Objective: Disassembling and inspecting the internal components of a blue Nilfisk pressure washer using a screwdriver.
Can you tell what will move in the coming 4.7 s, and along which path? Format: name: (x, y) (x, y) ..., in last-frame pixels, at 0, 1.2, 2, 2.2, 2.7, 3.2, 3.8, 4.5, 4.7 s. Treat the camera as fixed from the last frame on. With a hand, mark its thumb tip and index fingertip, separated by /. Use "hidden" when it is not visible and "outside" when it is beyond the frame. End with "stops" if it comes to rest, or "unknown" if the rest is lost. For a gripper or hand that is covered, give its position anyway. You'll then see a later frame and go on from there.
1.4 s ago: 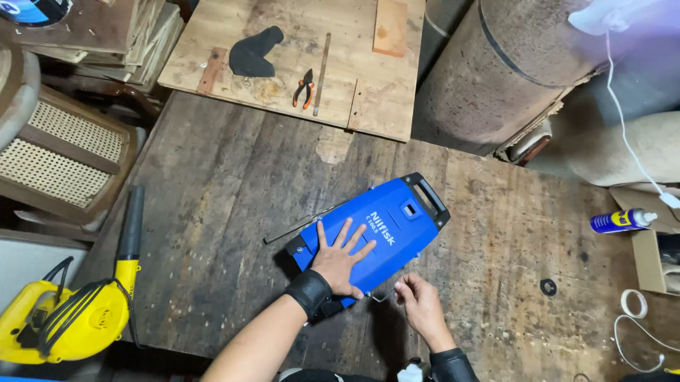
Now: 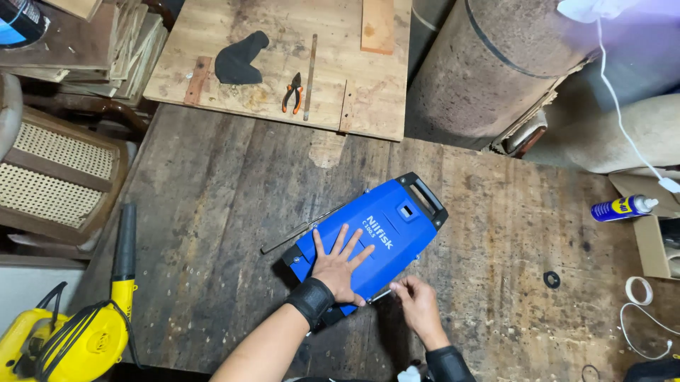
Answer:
small silver hex key: (382, 294) (342, 296) (397, 303) (389, 314) (393, 309) (396, 303) (395, 308) (395, 313) (384, 314)
left hand: (362, 307)/(372, 246) (331, 309)/(377, 241) (341, 311)/(376, 236) (341, 313)/(376, 238) (338, 308)/(376, 240) (340, 317)/(377, 241) (343, 308)/(376, 243) (340, 316)/(377, 241) (340, 318)/(378, 242)
right hand: (395, 285)/(399, 294) (345, 308)/(352, 304) (409, 309)/(418, 314) (394, 335)/(400, 331) (356, 290)/(357, 286) (409, 309)/(416, 310) (356, 317)/(359, 311) (406, 323)/(412, 323) (390, 338)/(391, 333)

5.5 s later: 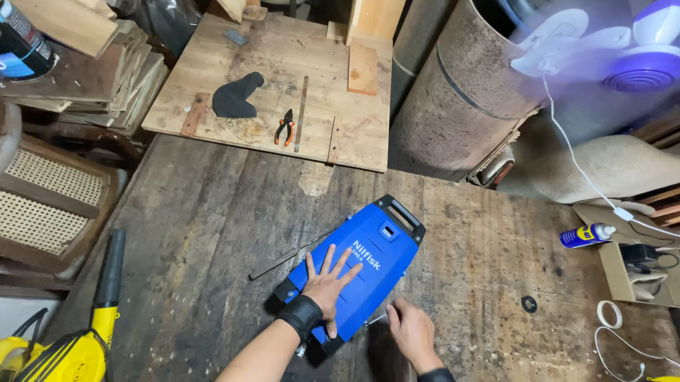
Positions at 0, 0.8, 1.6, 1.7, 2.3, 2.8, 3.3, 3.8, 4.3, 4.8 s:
blue Nilfisk pressure washer: (350, 268) (350, 271) (350, 272) (351, 272) (352, 274) (351, 272) (354, 266) (358, 258) (360, 268) (360, 268)
small silver hex key: (377, 318) hidden hidden hidden (378, 333) hidden hidden hidden (404, 332) (427, 345)
left hand: (327, 339)/(361, 262) (325, 339)/(359, 264) (327, 341)/(360, 266) (326, 338)/(360, 264) (331, 342)/(361, 265) (330, 340)/(360, 266) (332, 340)/(358, 265) (347, 315)/(357, 264) (370, 341)/(360, 269) (332, 299)/(362, 266)
right hand: (389, 308)/(394, 312) (349, 308)/(350, 302) (345, 339)/(348, 330) (343, 317)/(349, 315) (385, 344)/(392, 344) (340, 342)/(349, 334) (340, 312)/(350, 309) (349, 318)/(352, 308) (405, 339)/(404, 331) (424, 346)/(431, 346)

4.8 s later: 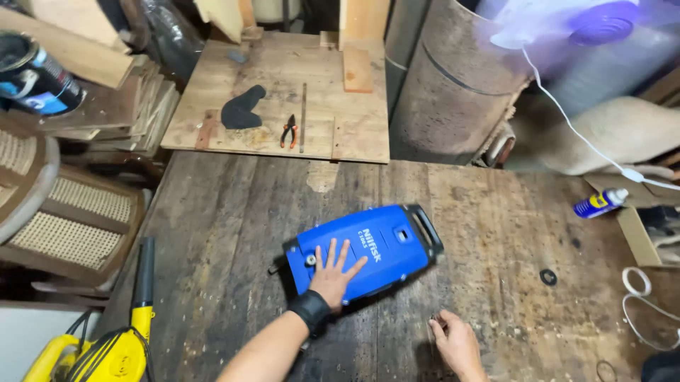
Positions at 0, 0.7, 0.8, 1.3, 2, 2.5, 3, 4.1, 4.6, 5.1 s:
blue Nilfisk pressure washer: (359, 255) (335, 264) stops
small silver hex key: (435, 319) (379, 307) (377, 307) (377, 300) (376, 298) (374, 295) (376, 300) (369, 315) outside outside
left hand: (337, 289)/(360, 252) (354, 296)/(341, 249) stops
right hand: (432, 320)/(438, 320) (388, 297)/(386, 302) (387, 293)/(384, 298) (387, 288)/(383, 293) (389, 290)/(385, 293) (386, 286)/(382, 290) (387, 290)/(385, 293) (381, 322)/(386, 325) (364, 363)/(369, 353) outside

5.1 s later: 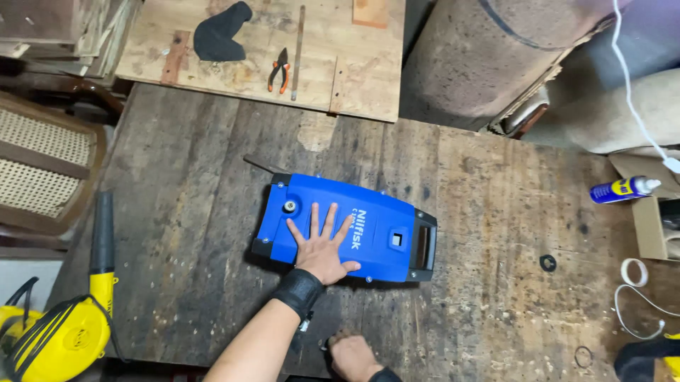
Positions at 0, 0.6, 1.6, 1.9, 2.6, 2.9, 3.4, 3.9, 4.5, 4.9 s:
small silver hex key: (325, 345) (426, 270) (421, 274) (423, 272) (426, 266) (417, 276) (422, 265) stops
right hand: (334, 351)/(336, 346) (432, 277)/(439, 276) (424, 280)/(432, 278) (430, 274)/(434, 271) (436, 276)/(435, 269) (428, 285)/(424, 276) (433, 277)/(431, 270) (421, 276)/(418, 269) (416, 270)/(420, 269) (421, 261)/(424, 267)

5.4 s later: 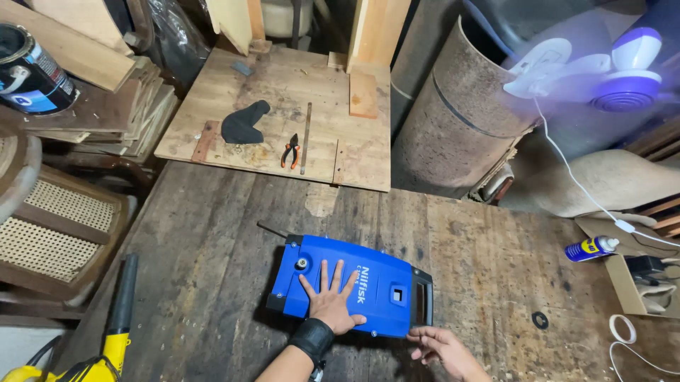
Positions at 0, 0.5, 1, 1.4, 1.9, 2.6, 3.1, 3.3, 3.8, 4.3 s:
blue Nilfisk pressure washer: (351, 286) (348, 287) (345, 282) (345, 283) (345, 285) (349, 291) (345, 289) (345, 289) (336, 293) (344, 292)
small silver hex key: (414, 337) (426, 343) (418, 324) (417, 326) (417, 329) (423, 343) hidden hidden hidden (374, 358)
left hand: (365, 321)/(354, 269) (363, 322)/(352, 271) (360, 319)/(349, 270) (361, 320)/(351, 270) (363, 319)/(351, 269) (360, 328)/(353, 275) (356, 328)/(351, 274) (357, 328)/(352, 273) (367, 334)/(348, 273) (358, 348)/(359, 281)
right hand: (424, 334)/(413, 330) (423, 351)/(423, 345) (427, 332)/(422, 325) (428, 334)/(420, 324) (425, 339)/(422, 334) (426, 341)/(428, 339) (419, 300)/(423, 297) (417, 300)/(422, 300) (397, 346)/(398, 344) (379, 359)/(385, 357)

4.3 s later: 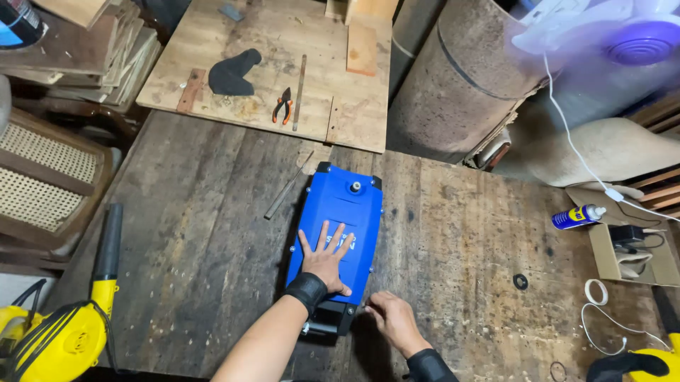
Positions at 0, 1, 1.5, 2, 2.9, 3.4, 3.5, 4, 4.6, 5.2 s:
small silver hex key: (362, 308) (385, 293) (385, 293) (385, 293) (381, 296) (388, 288) (389, 286) (382, 258) stops
left hand: (347, 299)/(351, 236) (374, 283)/(347, 226) (373, 276)/(345, 222) (373, 282)/(347, 226) (373, 285)/(348, 230) (367, 292)/(353, 231) (362, 294)/(354, 231) stops
right hand: (368, 309)/(373, 307) (387, 294)/(393, 295) (386, 293)/(385, 286) (388, 294)/(392, 294) (388, 303)/(388, 299) (386, 302)/(386, 299) (390, 286)/(398, 287) (386, 256)/(391, 255) (390, 261)/(391, 257) (381, 257)/(387, 259)

